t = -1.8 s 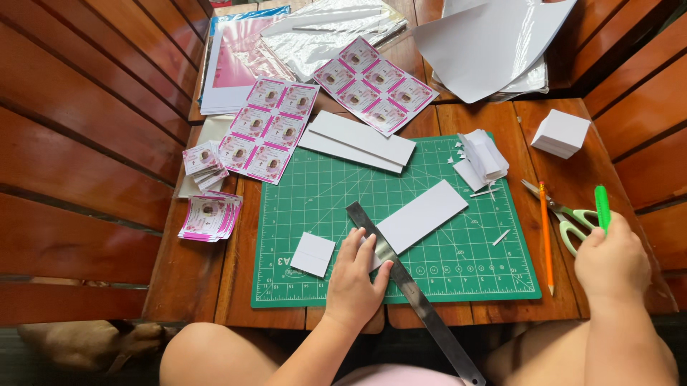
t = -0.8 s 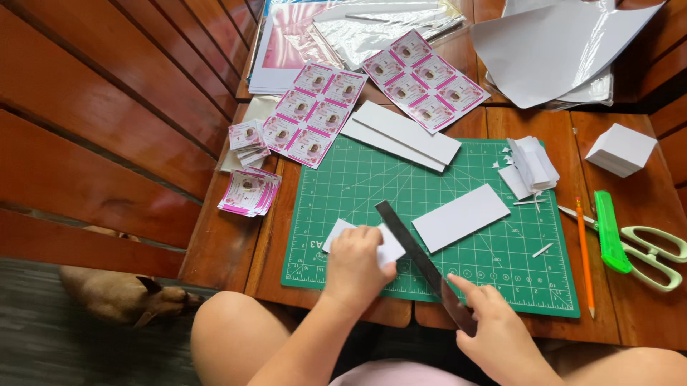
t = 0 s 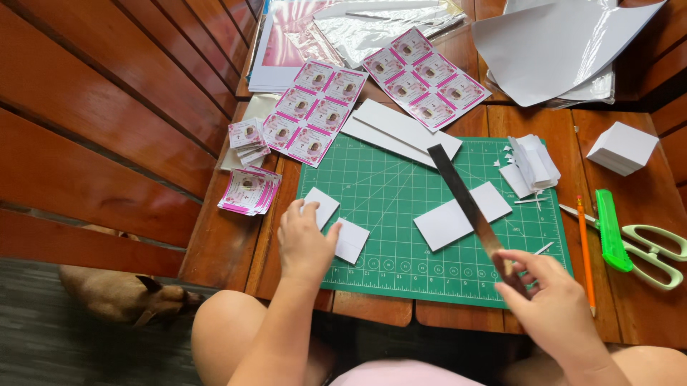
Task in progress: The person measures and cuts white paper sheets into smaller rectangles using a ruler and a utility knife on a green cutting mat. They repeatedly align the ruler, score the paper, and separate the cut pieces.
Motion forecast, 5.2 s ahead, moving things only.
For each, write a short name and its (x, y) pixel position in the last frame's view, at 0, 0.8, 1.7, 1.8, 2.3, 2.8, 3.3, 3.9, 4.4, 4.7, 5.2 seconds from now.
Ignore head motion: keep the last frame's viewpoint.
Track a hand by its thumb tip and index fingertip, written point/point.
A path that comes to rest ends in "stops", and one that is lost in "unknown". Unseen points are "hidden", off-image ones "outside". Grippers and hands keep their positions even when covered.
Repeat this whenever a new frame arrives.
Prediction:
metal ruler: (483, 227) (386, 215) (388, 230) stops
white rectangular paper strip: (463, 217) (463, 217) (468, 222) (462, 225) (465, 219) (434, 244) (407, 243) (415, 247) (417, 246) (394, 231) (379, 221)
white paper square: (349, 240) (350, 236) (450, 244) (455, 248) (457, 241) (434, 274) (459, 249) (571, 136) stops
stack of white paper squares: (623, 149) (623, 149) (623, 149) (623, 149) (623, 149) (623, 149) (623, 149) (612, 143) (612, 147) (542, 154) (467, 228)
left hand: (338, 224)/(316, 205) (360, 253)/(338, 224) (450, 252)/(432, 221) (449, 250)/(433, 220) (444, 233)/(445, 223) (437, 259)/(441, 241) (421, 242)/(414, 235) (431, 250)/(420, 233) (434, 252)/(422, 234) (411, 237)/(404, 219) (399, 229)/(390, 214)
right hand: (500, 290)/(500, 256) (400, 263)/(398, 243) (475, 258)/(483, 242) (465, 260)/(473, 242) (474, 249)/(483, 233) (440, 299)/(441, 245) (470, 270)/(469, 226) (595, 169)/(607, 110) (607, 164)/(606, 118) (538, 183)/(524, 128) (469, 259)/(440, 204)

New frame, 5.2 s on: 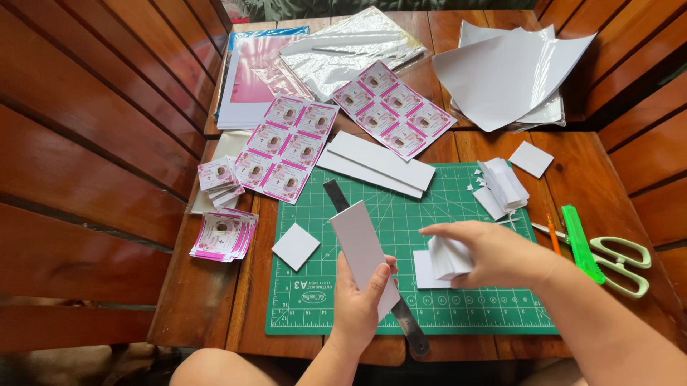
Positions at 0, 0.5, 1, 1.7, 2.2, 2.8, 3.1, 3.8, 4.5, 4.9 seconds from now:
white rectangular paper strip: (364, 258) (364, 261) (374, 264) (393, 281) (406, 292) (383, 276) (366, 265) (414, 251) (423, 265) (424, 266)
white paper square: (295, 247) (295, 247) (295, 247) (281, 245) (328, 221) (535, 142) (550, 142) stops
stack of white paper squares: (451, 256) (509, 192) (531, 152) (537, 153) stops
white paper square: (432, 270) (432, 270) (432, 270) (432, 270) (432, 270) (432, 270) (430, 269) (428, 277) (439, 284) (444, 283)
left hand: (386, 266)/(374, 249) (385, 268)/(372, 249) (394, 271)/(380, 250) (403, 281)/(392, 266) (419, 285)/(412, 276) (372, 264)/(388, 261) (347, 260)/(369, 246) (438, 300)/(419, 238) (436, 310)/(426, 256) (438, 311)/(428, 259)
right hand: (456, 288)/(422, 234) (500, 226)/(492, 170) (529, 169)/(531, 116) (290, 248)/(268, 241) (331, 233)/(305, 215) (510, 152)/(516, 129) (443, 299)/(415, 253) (423, 304)/(422, 246) (421, 310)/(422, 245) (420, 310)/(419, 245)

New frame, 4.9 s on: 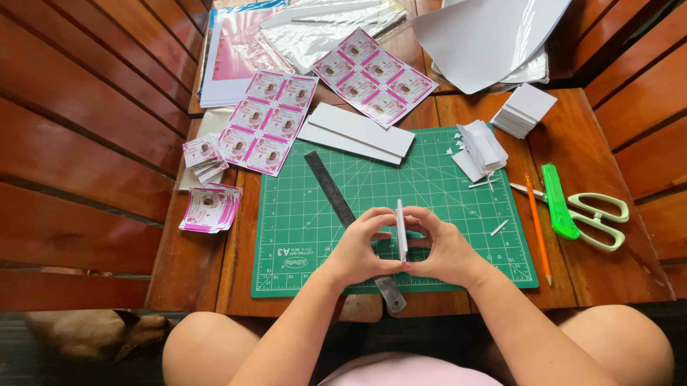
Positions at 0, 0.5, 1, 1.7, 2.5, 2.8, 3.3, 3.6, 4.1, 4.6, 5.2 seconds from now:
orange pencil: (539, 229) (539, 229) (539, 229) (541, 226) (486, 252) (478, 254) (475, 261) (492, 294) (549, 226) (541, 227) (541, 227)
white rectangular paper strip: (400, 229) (402, 231) (403, 230) (399, 232) (398, 232) (398, 232) (397, 233) (396, 232) (383, 225) (394, 218) (397, 217)
white paper square: (405, 238) (410, 239) (412, 241) (411, 240) (413, 239) (412, 239) (411, 238) (409, 238) (409, 241) (411, 262) (469, 237)
left hand: (411, 270)/(404, 222) (415, 269)/(406, 218) (414, 270)/(408, 221) (408, 267)/(406, 225) (411, 269)/(406, 228) (411, 269)/(406, 229) (410, 269)/(406, 228) (407, 265)/(407, 227) (406, 269)/(404, 229) (396, 261)/(414, 251) (397, 239)/(381, 216)
right hand: (397, 271)/(396, 210) (399, 273)/(397, 204) (400, 272)/(401, 204) (543, 257)/(555, 265) (438, 237)/(438, 233) (429, 236)/(428, 232) (427, 239)/(425, 237) (441, 281)/(436, 281) (540, 228)/(555, 235) (435, 267)/(433, 237) (482, 237)/(495, 218)

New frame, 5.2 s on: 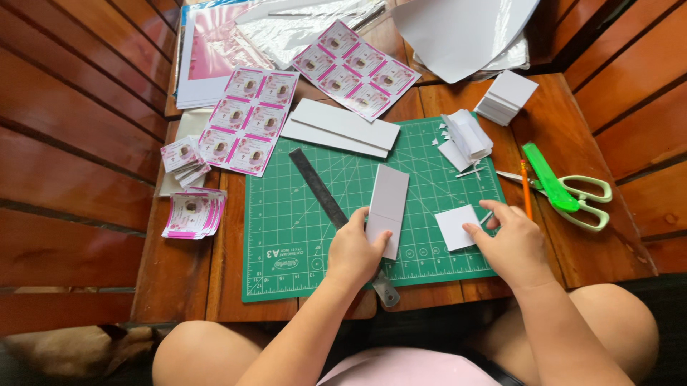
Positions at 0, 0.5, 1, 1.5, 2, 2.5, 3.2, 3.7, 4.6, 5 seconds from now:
metal ruler: (342, 226) (329, 229) (320, 235) (323, 236) (379, 214) (395, 234) (390, 245) stops
white rectangular paper strip: (386, 211) (383, 214) (381, 213) (373, 220) (367, 210) (367, 210) (369, 189) (373, 183) (378, 180) (379, 179)
left hand: (388, 233)/(370, 211) (359, 245)/(351, 228) (342, 318)/(326, 347) (344, 322)/(356, 321) (381, 268)/(368, 256) (359, 227)/(348, 207) (370, 224)/(355, 202) stops
right hand: (471, 226)/(483, 206) (399, 271)/(397, 252) (381, 240)/(376, 183) (365, 236)/(380, 201) (410, 258)/(398, 230) (431, 291)/(427, 257) (423, 295)/(417, 262) stops

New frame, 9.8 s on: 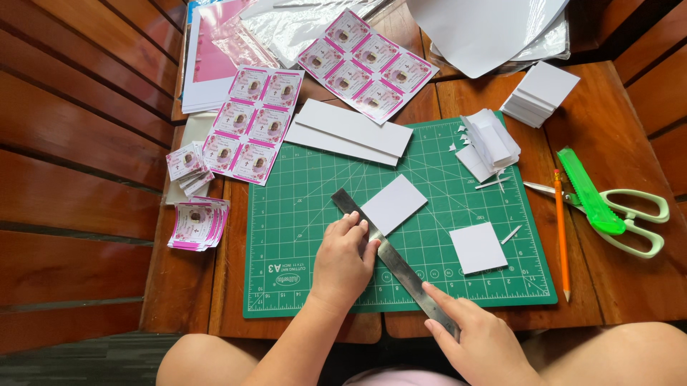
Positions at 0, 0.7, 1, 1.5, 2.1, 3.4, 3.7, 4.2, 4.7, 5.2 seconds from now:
metal ruler: (398, 268) (408, 280) stops
green utility knife: (590, 193) (590, 193) (589, 189) (621, 160) (382, 225) (377, 223) (376, 224) (374, 226) (376, 231) (388, 246)
right hand: (432, 326)/(425, 284) (459, 326)/(458, 276) (593, 209)/(606, 180) (628, 182)/(630, 139) (393, 239)/(376, 210) (391, 245)/(378, 210) (388, 243)/(377, 212) (386, 242)/(374, 213) (387, 246)/(375, 218) (406, 264)/(389, 231)

